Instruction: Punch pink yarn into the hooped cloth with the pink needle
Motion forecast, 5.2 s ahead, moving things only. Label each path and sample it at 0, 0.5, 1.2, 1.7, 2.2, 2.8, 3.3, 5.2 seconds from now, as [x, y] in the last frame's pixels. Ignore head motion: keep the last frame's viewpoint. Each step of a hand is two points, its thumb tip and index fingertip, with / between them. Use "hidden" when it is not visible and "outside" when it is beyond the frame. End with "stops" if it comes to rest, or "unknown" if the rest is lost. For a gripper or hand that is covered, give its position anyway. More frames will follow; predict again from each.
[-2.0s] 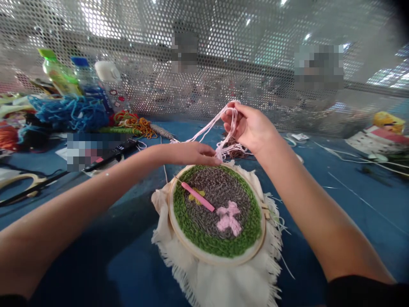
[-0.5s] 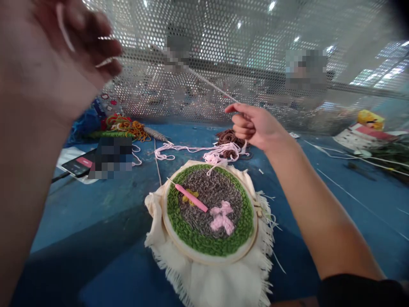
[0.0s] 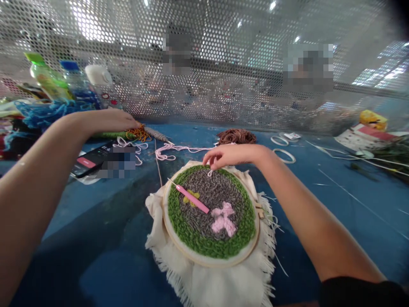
pink yarn: [192, 150] [214, 154] [217, 156] [153, 151] [177, 147] [150, 143] [130, 129] [139, 111]
left hand: [144, 127]/[139, 128] [209, 136]/[206, 131] [211, 134]/[211, 133] [164, 134]/[162, 137] [189, 132]/[187, 142] [160, 113]/[157, 125] [123, 105]/[127, 111] [116, 65]/[125, 80]
right hand: [215, 170]/[207, 168] [206, 126]/[211, 127] [230, 97]/[236, 97] [374, 85]/[401, 77] [238, 110]/[241, 83] [264, 109]/[267, 114] [342, 103]/[347, 117] [262, 109]/[250, 96]

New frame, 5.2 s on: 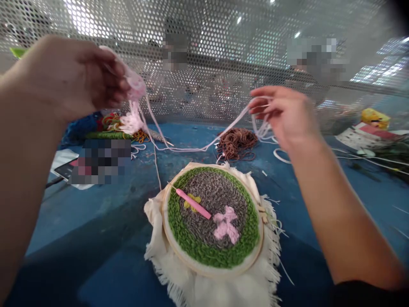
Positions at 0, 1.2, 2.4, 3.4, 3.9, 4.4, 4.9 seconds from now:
pink yarn: [135, 111] [203, 160] [152, 149] [143, 153] [225, 167] [188, 157] [192, 162]
left hand: [109, 60]/[119, 77] [177, 146]/[186, 128] [176, 131]/[172, 138] [160, 137]/[160, 144] [214, 154]/[203, 167] [95, 71]/[82, 99] [187, 172]/[167, 185]
right hand: [267, 108]/[255, 94] [205, 134]/[205, 143] [244, 129]/[239, 128] [351, 84]/[368, 101] [204, 137]/[204, 146] [242, 138]/[247, 141] [191, 170]/[176, 161]

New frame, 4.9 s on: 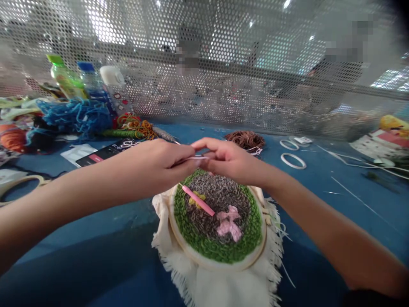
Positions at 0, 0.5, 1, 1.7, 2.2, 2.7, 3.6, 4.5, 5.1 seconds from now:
pink yarn: [199, 159] [227, 157] [229, 158] [228, 159] [225, 159] [228, 158] [228, 157] [155, 156] [155, 156]
pink punch needle: [197, 200] [197, 200] [197, 200] [200, 196] [180, 207] [180, 207] [190, 208] [180, 209] [180, 209]
left hand: [195, 167]/[176, 178] [179, 227]/[175, 235] [190, 213]/[190, 212] [196, 202]/[192, 199] [128, 158]/[126, 157] [111, 150]/[112, 149] [184, 212]/[182, 214] [195, 153]/[193, 159] [195, 161]/[197, 164]
right hand: [199, 166]/[185, 157] [275, 171]/[266, 169] [197, 223]/[182, 193] [220, 179]/[215, 182] [214, 216]/[213, 220] [209, 214]/[209, 220] [221, 213]/[216, 213] [213, 148]/[210, 148] [206, 130]/[209, 126]

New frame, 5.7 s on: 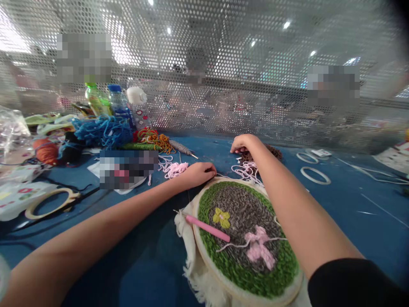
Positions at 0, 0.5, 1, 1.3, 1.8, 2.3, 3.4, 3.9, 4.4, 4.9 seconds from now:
pink yarn: [176, 169] [176, 169] [176, 169] [176, 169] [176, 169] [176, 169] [176, 169] [176, 169] [176, 169] [247, 176]
thin wire needle threader: hidden hidden hidden hidden [182, 130] [185, 128] [225, 88] [289, 146] [261, 208] [250, 236]
left hand: [213, 174]/[215, 177] [213, 172]/[214, 175] [213, 173]/[214, 177] [214, 174]/[216, 176] [213, 173]/[215, 177] [213, 169]/[214, 171] [200, 120]/[203, 129] [280, 154]/[237, 185] [245, 217]/[225, 219] [226, 249]/[225, 250]
right hand: [228, 152]/[230, 151] [208, 157]/[208, 155] [188, 151]/[188, 148] [186, 148]/[188, 144] [191, 140]/[192, 140] [207, 125]/[203, 123] [246, 88]/[239, 89] [296, 173]/[282, 165] [286, 218]/[276, 212] [272, 253]/[256, 246]

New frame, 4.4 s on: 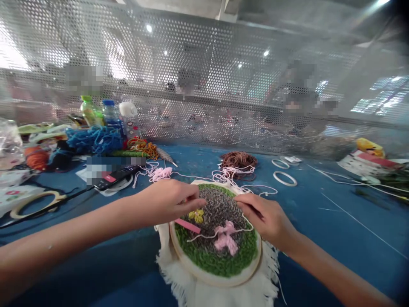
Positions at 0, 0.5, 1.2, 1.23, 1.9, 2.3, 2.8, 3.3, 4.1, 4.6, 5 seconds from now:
pink yarn: [224, 177] [225, 178] [224, 170] [224, 169] [229, 174] [231, 179] [233, 181] [233, 181] [228, 178] [233, 179] [234, 177]
thin wire needle threader: [220, 200] [215, 225] [210, 182] [210, 179] [200, 192] [201, 198] [197, 202] [193, 207] [203, 191] [199, 202] [193, 205]
left hand: [204, 205]/[191, 209] [193, 236]/[194, 238] [201, 195]/[196, 202] [201, 190]/[196, 196] [196, 191]/[190, 202] [199, 196]/[185, 210] [193, 208]/[190, 208] [190, 207]/[177, 224] [189, 212]/[198, 215] [194, 211]/[198, 202] [185, 206]/[180, 213]
right hand: [242, 208]/[234, 203] [230, 238]/[220, 234] [223, 190]/[218, 191] [223, 184]/[218, 185] [206, 201]/[199, 197] [204, 205]/[200, 205] [207, 209]/[198, 206] [209, 214]/[200, 216] [215, 189]/[208, 188] [208, 206]/[201, 207] [204, 208]/[199, 207]

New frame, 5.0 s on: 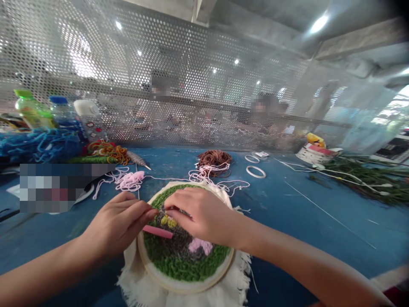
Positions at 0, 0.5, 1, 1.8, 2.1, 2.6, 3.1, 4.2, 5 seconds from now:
pink punch needle: [156, 231] [156, 231] [156, 231] [156, 231] [156, 231] [156, 231] [163, 220] [159, 218] [157, 207]
thin wire needle threader: [160, 211] [161, 203] [160, 203] [162, 207] [162, 209] [160, 210] [163, 208] [155, 201] [173, 206]
left hand: [151, 213]/[147, 222] [152, 209]/[154, 211] [152, 207]/[150, 216] [155, 213]/[156, 211] [154, 214]/[158, 211] [152, 212]/[148, 222] [156, 214]/[160, 212] [156, 206]/[159, 193] [159, 211]/[166, 208]
right hand: [171, 212]/[166, 212] [182, 204]/[173, 205] [181, 205]/[175, 207] [177, 209]/[174, 211] [182, 212]/[174, 212] [174, 212]/[175, 214] [181, 211]/[174, 212] [181, 204]/[175, 204] [200, 205]/[197, 207]

